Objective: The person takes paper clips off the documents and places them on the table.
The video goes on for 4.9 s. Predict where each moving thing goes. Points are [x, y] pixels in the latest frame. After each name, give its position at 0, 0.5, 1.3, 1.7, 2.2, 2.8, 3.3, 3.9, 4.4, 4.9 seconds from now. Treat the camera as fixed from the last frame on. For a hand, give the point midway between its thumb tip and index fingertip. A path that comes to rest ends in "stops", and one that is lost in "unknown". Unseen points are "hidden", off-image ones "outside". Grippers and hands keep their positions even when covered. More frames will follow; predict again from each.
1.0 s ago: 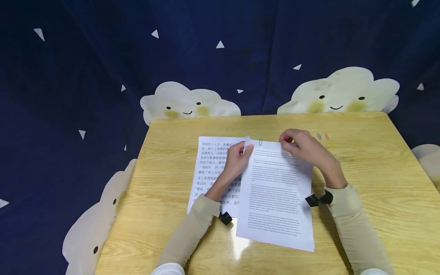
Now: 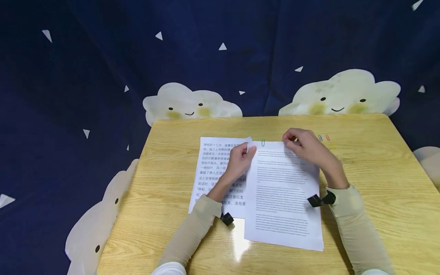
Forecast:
white document with small English text: [283, 192] [283, 193] [285, 198] [286, 199] [287, 200] [287, 200] [286, 202] [286, 199] stops
green paper clip: [263, 143] [263, 143] [268, 147] [268, 147] [269, 148] [271, 147] [277, 142] [278, 142] [285, 141] [294, 138]
right hand: [285, 141] [285, 141] [272, 147] [271, 147] [273, 146] [274, 146] [280, 141] [282, 141] [287, 140] [297, 138]

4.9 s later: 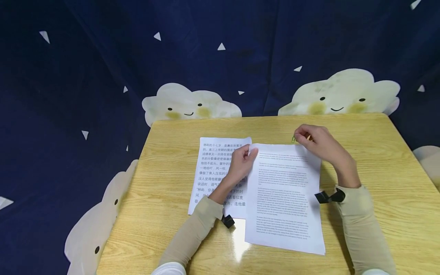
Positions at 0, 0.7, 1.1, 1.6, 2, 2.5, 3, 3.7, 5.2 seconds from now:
white document with small English text: [285, 196] [284, 195] [284, 194] [284, 192] [283, 193] [281, 193] [282, 193] [283, 195] [291, 181]
green paper clip: [294, 138] [302, 137] [307, 137] [317, 140] [322, 142] [325, 144] hidden hidden hidden
left hand: [260, 151] [260, 151] [259, 151] [258, 150] [257, 151] [256, 151] [257, 151] [258, 151] [263, 141]
right hand: [296, 138] [305, 135] [310, 135] [319, 136] [325, 140] [329, 143] [331, 145] [324, 137] [318, 148]

